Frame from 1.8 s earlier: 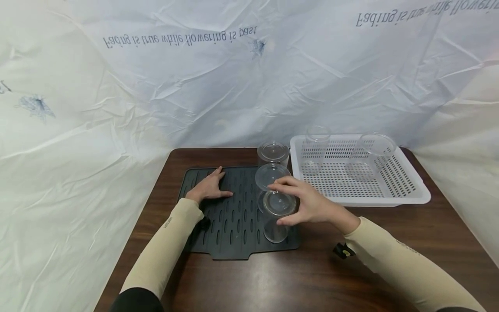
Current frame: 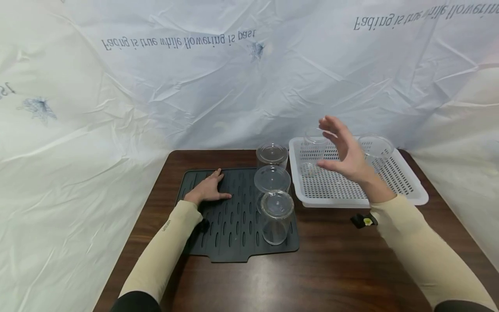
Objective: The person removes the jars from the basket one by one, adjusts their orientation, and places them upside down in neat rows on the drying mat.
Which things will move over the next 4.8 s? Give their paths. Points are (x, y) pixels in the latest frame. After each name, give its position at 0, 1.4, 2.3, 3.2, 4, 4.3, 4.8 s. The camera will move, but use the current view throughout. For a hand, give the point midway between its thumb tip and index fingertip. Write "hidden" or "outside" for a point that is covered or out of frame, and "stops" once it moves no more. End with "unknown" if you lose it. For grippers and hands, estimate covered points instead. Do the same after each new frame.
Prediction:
right hand: (323, 139) (380, 128) (387, 146) (381, 153) (381, 152) (382, 150) (384, 145)

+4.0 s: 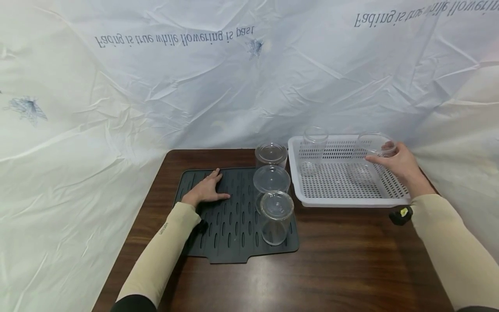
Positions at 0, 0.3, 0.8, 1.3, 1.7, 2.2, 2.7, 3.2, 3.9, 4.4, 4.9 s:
wide clear plastic jar: (370, 158) (371, 157) (373, 152) (374, 145) (374, 139) (366, 132) (353, 124) (334, 122) (310, 124) (299, 127) (289, 130)
right hand: (381, 151) (382, 150) (383, 145) (381, 137) (379, 129) (371, 126) (358, 119) (342, 115) (314, 123) (303, 125) (294, 129)

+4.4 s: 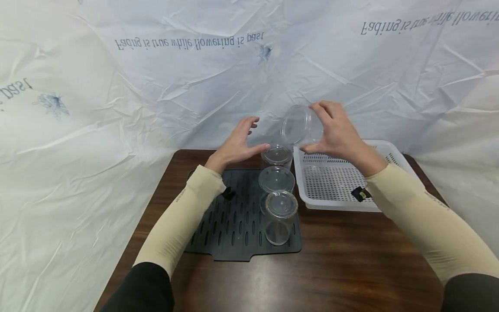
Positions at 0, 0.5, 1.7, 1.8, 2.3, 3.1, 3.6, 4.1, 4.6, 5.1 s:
wide clear plastic jar: (306, 128) (296, 131) (287, 133) (287, 134) (288, 133) (291, 135) (293, 133) stops
left hand: (266, 131) (271, 126) (276, 126) (276, 127) (276, 127) (274, 128) (272, 126) (270, 126) stops
right hand: (309, 127) (300, 131) (285, 134) (285, 134) (285, 135) (290, 127) (313, 101) (333, 94) (328, 109) (320, 120)

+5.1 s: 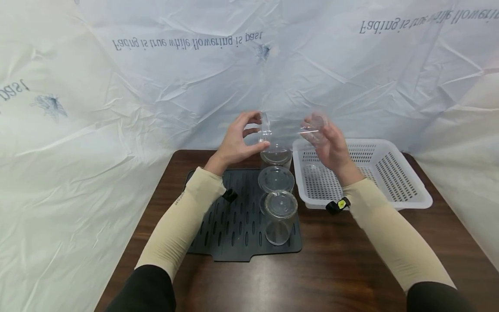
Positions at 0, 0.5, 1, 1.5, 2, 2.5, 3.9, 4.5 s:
wide clear plastic jar: (294, 129) (295, 130) (295, 129) (294, 125) (289, 121) (276, 119) (248, 143) (244, 153)
left hand: (266, 127) (268, 127) (267, 126) (259, 131) (246, 142) (237, 162) (229, 189) (230, 189)
right hand: (319, 120) (319, 123) (321, 122) (320, 114) (313, 106) (297, 102) (253, 126) (244, 137)

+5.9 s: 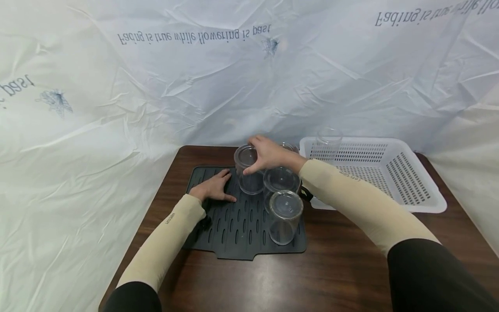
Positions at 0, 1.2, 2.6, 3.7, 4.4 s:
right hand: (245, 156) (244, 158) (284, 118) (326, 113) (338, 127)

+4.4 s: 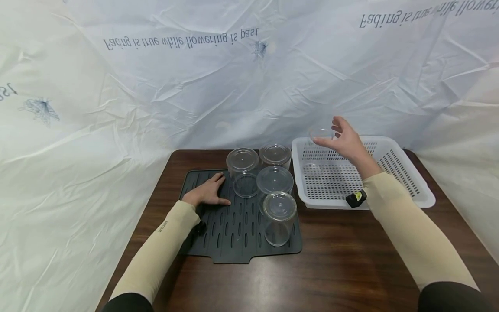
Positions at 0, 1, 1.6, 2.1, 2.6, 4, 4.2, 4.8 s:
slim clear plastic jar: (316, 153) (316, 153) (313, 154) (314, 154) (315, 154) (332, 142) (334, 139) (338, 132)
right hand: (328, 127) (322, 145) (320, 148) (320, 148) (321, 148) (334, 132) (335, 129) (338, 121)

